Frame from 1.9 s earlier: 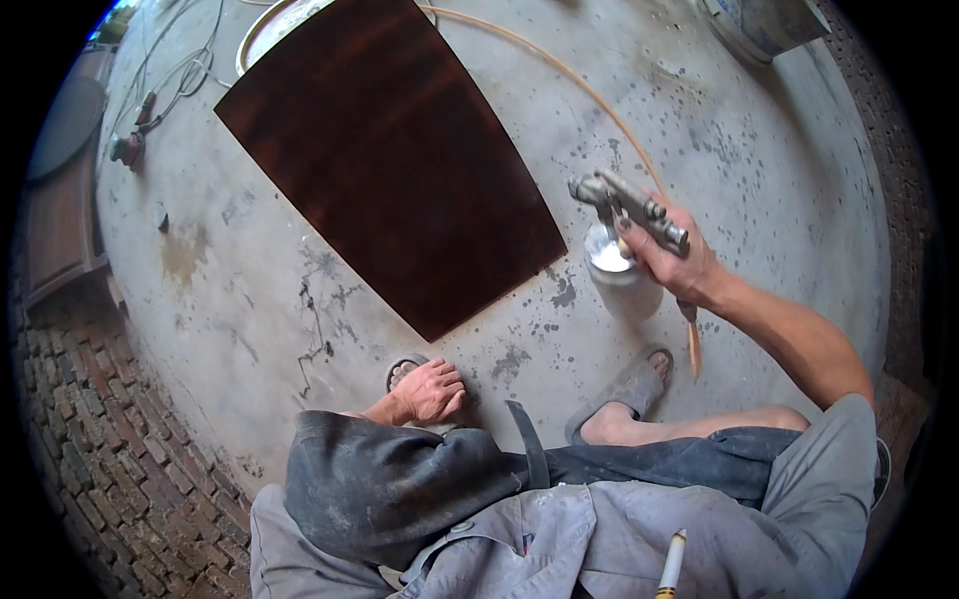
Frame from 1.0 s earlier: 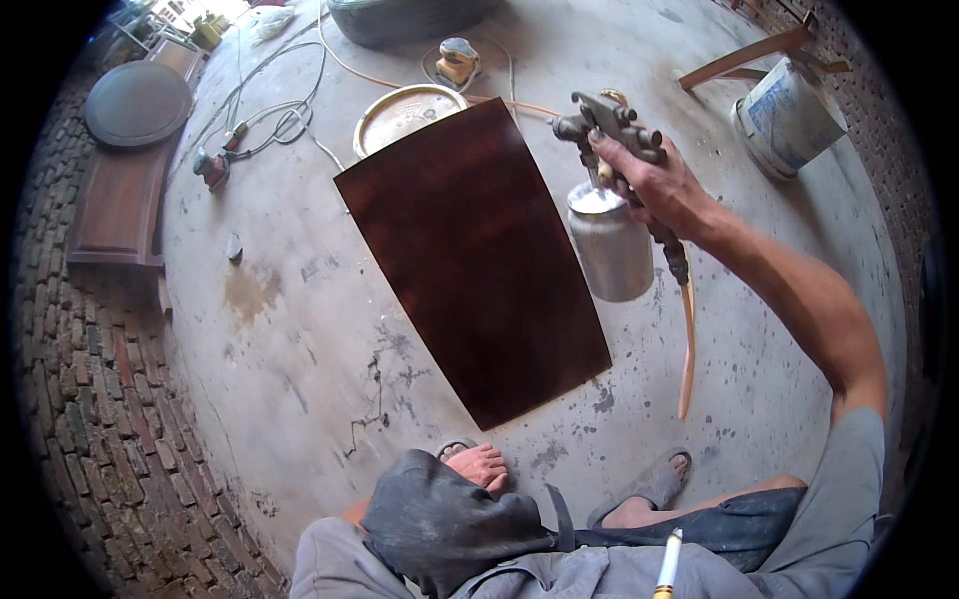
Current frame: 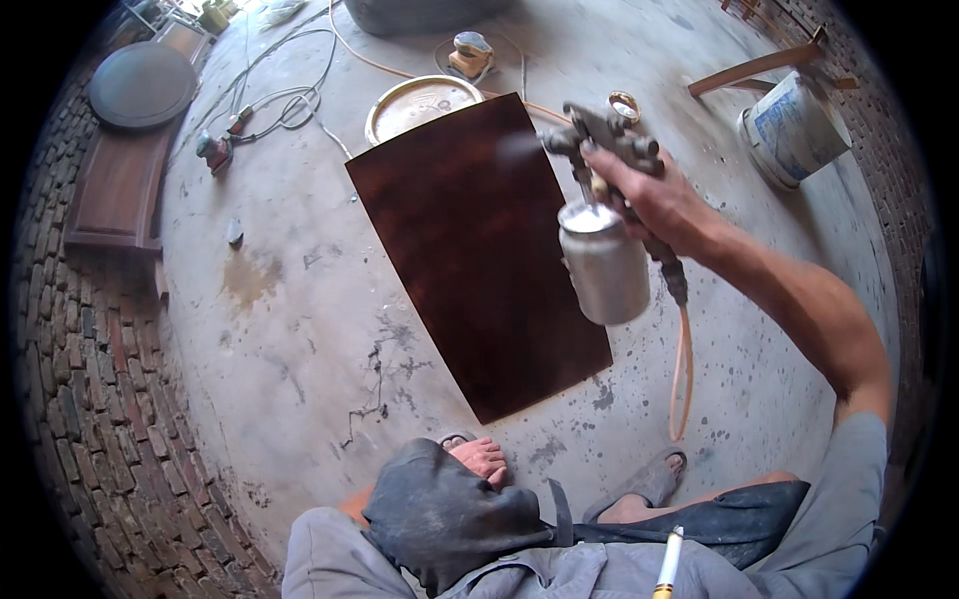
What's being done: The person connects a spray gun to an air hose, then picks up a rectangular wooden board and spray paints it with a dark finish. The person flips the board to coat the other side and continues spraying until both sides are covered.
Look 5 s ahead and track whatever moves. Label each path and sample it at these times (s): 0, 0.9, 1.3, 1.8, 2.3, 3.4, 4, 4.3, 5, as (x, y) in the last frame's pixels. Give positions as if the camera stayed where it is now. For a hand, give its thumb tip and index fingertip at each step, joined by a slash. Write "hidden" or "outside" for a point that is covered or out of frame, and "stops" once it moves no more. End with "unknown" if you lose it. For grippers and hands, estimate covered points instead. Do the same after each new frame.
metal spray gun with paint cup and air hose: (605, 210) (566, 215) (557, 245) (525, 222) (547, 304) (454, 263) (490, 355) (488, 340) (528, 184)
right hand: (588, 155)/(597, 183) (542, 156)/(557, 189) (543, 197)/(555, 221) (503, 169)/(515, 189) (517, 260)/(520, 262) (418, 224)/(428, 222) (463, 341)/(457, 321) (456, 328)/(452, 306) (495, 117)/(510, 148)

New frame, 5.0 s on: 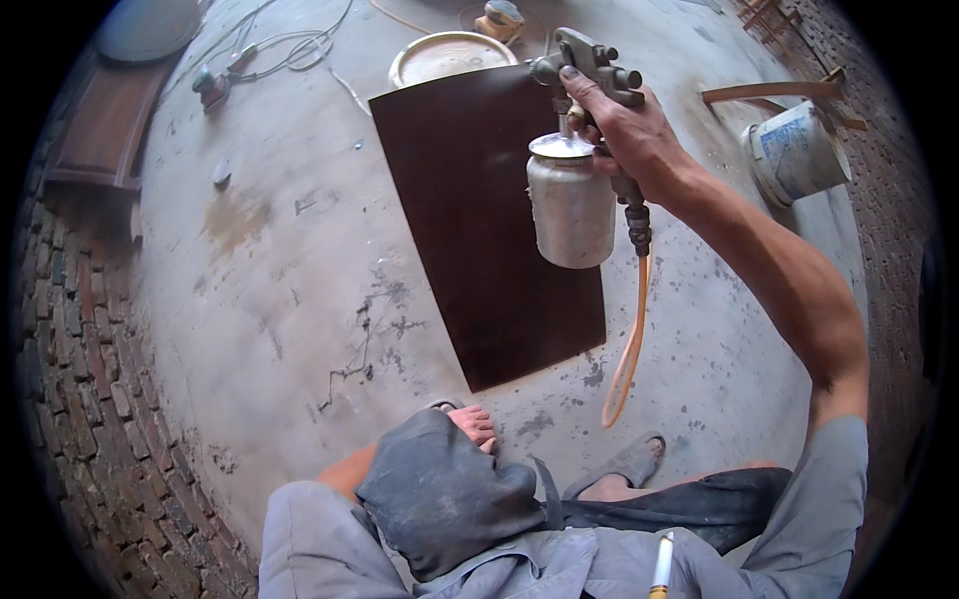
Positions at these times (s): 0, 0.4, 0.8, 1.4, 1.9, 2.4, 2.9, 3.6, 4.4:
metal spray gun with paint cup and air hose: (577, 147) (579, 164) (553, 213) (568, 257) (628, 276) (547, 328) (602, 328) (642, 347) (639, 379)
right hand: (559, 75)/(562, 109) (563, 114)/(569, 127) (534, 182)/(527, 157) (553, 247)/(548, 197) (616, 262)/(619, 227) (542, 335)/(541, 276) (597, 331)/(600, 280) (634, 352)/(640, 305) (632, 398)/(631, 348)

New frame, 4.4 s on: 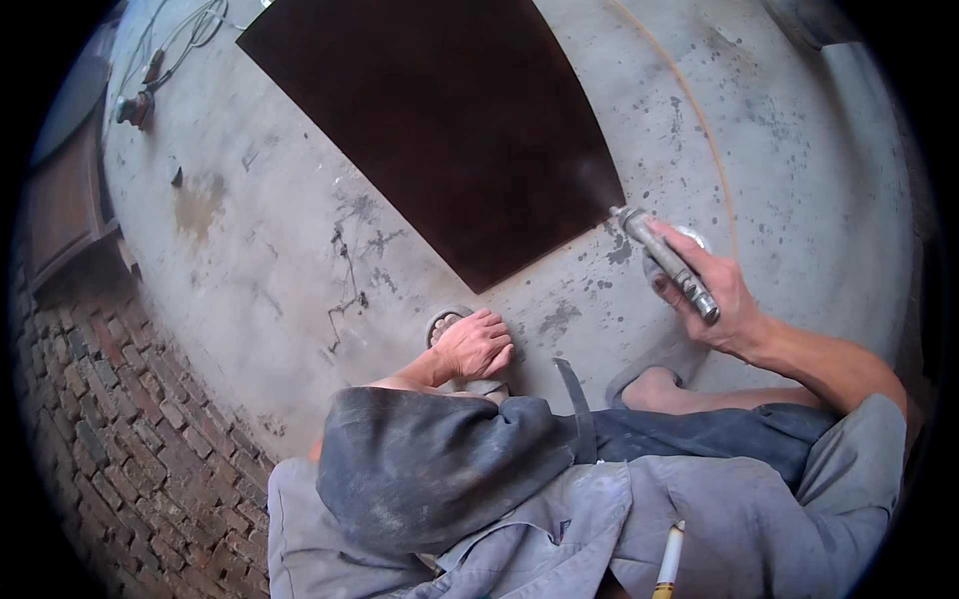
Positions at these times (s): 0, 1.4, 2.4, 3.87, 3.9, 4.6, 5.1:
metal spray gun with paint cup and air hose: (668, 264) (652, 299) (668, 37) (731, 169) (728, 168) (748, 152) (760, 141)
dark rectangular wooden board: (444, 120) (444, 120) (444, 120) (436, 92) (434, 89) (743, 87) (735, 277)
left hand: (509, 350)/(497, 350) (506, 353)/(495, 355) (510, 350)/(498, 350) outside outside unknown
right hand: (662, 288)/(649, 222) (645, 324)/(620, 269) outside/(666, 16) (746, 176)/(739, 156) (743, 176)/(738, 155) (769, 143)/(747, 148) (756, 137)/(736, 140)

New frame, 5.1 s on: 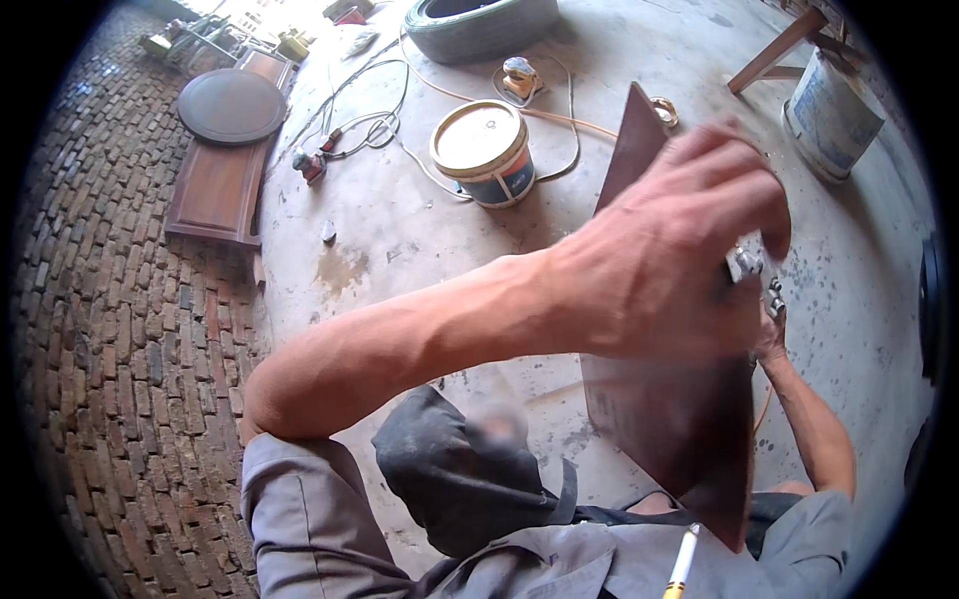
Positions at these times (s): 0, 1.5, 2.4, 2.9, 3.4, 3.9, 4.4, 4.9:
metal spray gun with paint cup and air hose: (761, 288) (722, 304) (725, 308) (724, 307) (723, 307) (720, 303) (720, 302) (709, 266)
dark rectangular wooden board: (671, 367) (440, 317) (524, 244) (540, 261) (549, 263) (548, 265) (554, 267) (546, 264)
left hand: (735, 292)/(755, 244) (296, 291)/(297, 289) (445, 144)/(442, 146) (465, 151)/(467, 157) (459, 161)/(473, 155) (463, 162)/(475, 157) (470, 161)/(481, 158) (459, 275)/(453, 254)
right hand: (755, 284)/(743, 291) (728, 272)/(722, 280) (737, 280)/(734, 284) (741, 276)/(733, 285) (740, 274)/(733, 286) (735, 271)/(729, 282) (732, 272)/(728, 277) (706, 234)/(705, 230)

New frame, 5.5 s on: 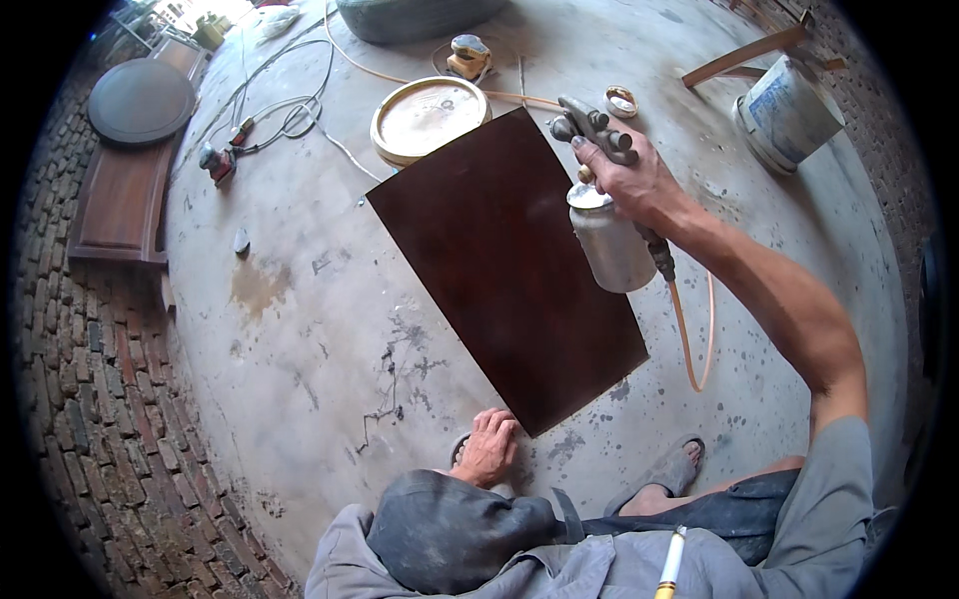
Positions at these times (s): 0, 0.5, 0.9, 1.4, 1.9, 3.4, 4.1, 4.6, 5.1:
metal spray gun with paint cup and air hose: (605, 195) (516, 230) (503, 230) (596, 211) (508, 294) (631, 286) (571, 353) (632, 319) (601, 372)
right hand: (579, 143)/(585, 151) (486, 201)/(483, 187) (475, 197)/(471, 184) (571, 178)/(574, 150) (494, 288)/(479, 236) (622, 278)/(618, 232) (566, 371)/(552, 313) (627, 335)/(623, 282) (601, 399)/(584, 342)

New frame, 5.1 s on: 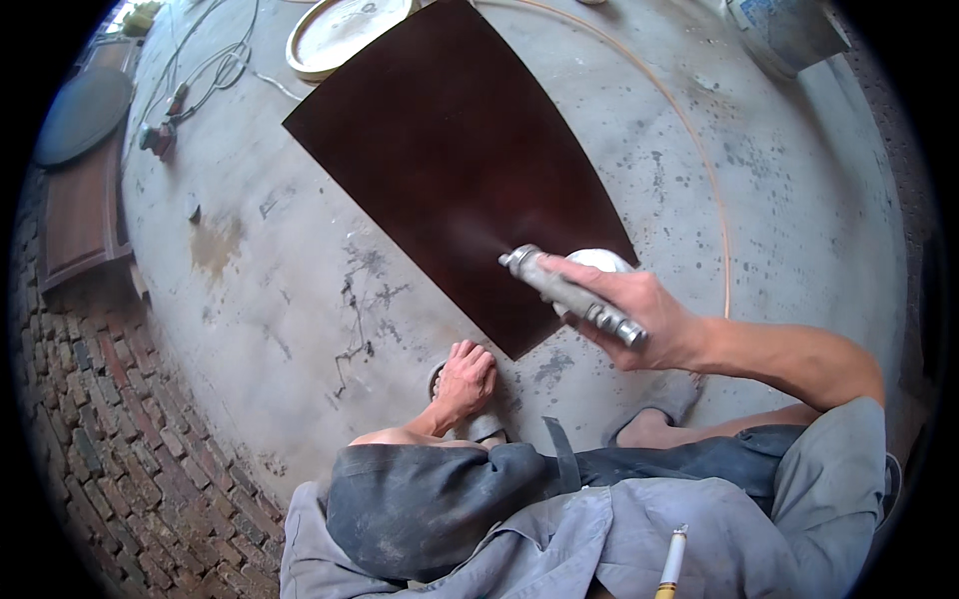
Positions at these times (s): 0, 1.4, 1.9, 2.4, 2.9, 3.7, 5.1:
metal spray gun with paint cup and air hose: (578, 292) (669, 272) (608, 338) (677, 299) (640, 338) (619, 365) (714, 320)
left hand: (493, 368)/(491, 366) (490, 368)/(491, 367) (491, 368)/(489, 367) (488, 367)/(490, 367) (487, 370)/(485, 372) (487, 367)/(483, 371) (466, 360)/(470, 359)
right hand: (582, 325)/(552, 256) (666, 299)/(652, 233) (623, 373)/(587, 318) (677, 325)/(662, 265) (650, 374)/(619, 320) (639, 395)/(593, 348) (720, 353)/(694, 301)

